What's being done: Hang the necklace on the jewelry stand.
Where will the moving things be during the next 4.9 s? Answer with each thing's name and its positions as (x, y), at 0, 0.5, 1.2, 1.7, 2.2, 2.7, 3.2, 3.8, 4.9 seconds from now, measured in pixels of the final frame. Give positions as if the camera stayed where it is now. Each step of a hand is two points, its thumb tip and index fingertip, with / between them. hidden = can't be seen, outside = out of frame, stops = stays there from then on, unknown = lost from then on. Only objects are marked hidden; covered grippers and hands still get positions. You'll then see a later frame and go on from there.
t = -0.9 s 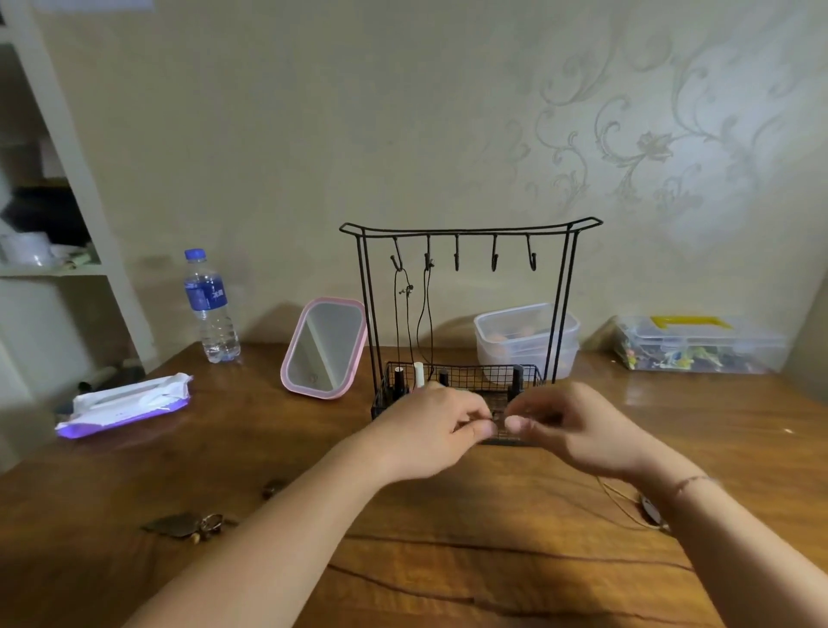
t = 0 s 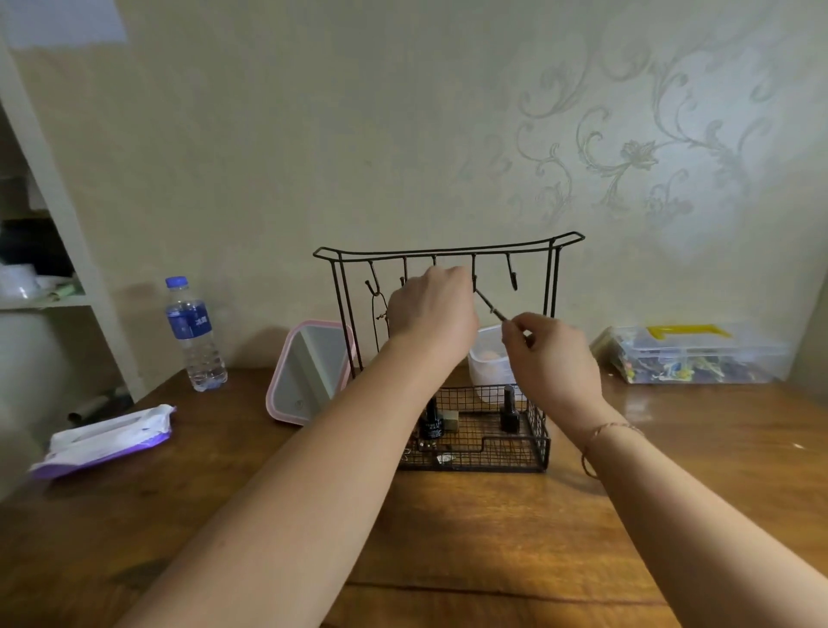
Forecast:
tan cord necklace with round pendant: (498, 315) (463, 399) (472, 303) (472, 316) (480, 377) (478, 375) (481, 373) (475, 381) (471, 299)
left hand: (452, 290)/(454, 294) (473, 306)/(491, 332) (465, 299)/(482, 325) (469, 321)/(482, 345) (472, 324)/(484, 350) (472, 312)/(489, 341) (474, 329)/(486, 361) (474, 350)/(478, 372) (450, 591)/(453, 553)
right hand: (513, 317)/(506, 339) (431, 417)/(435, 437) (461, 378)/(469, 393) (470, 429)/(457, 417) (466, 300)/(472, 301) (490, 273)/(491, 273) (508, 300)/(499, 296) (519, 379)/(510, 374) (430, 443)/(468, 464)

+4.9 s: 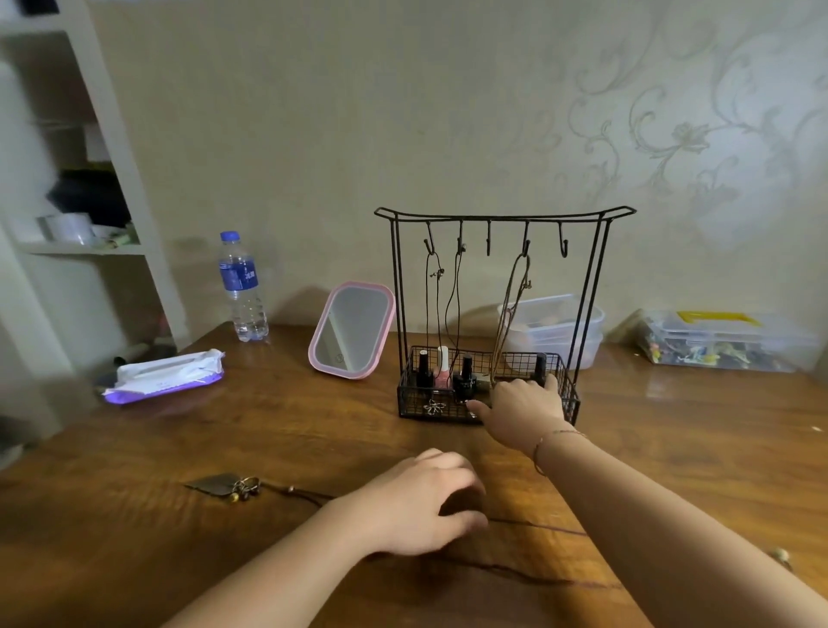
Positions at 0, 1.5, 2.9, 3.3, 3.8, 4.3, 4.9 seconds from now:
dark cord necklace with leaf pendant: (479, 521) (572, 353) (547, 345) (586, 371) (569, 288) (555, 285) (554, 307)
left hand: (489, 514)/(488, 487) (566, 332)/(569, 360) (566, 271)/(582, 287) (562, 277)/(577, 289) (552, 271)/(567, 280) (549, 269)/(561, 282) (548, 295)/(559, 316)
right hand: (467, 396)/(500, 418) (605, 336)/(558, 380) (518, 345)/(518, 367) (589, 422)/(597, 463) (573, 290)/(559, 302) (516, 344)/(508, 333) (556, 373)/(532, 355)

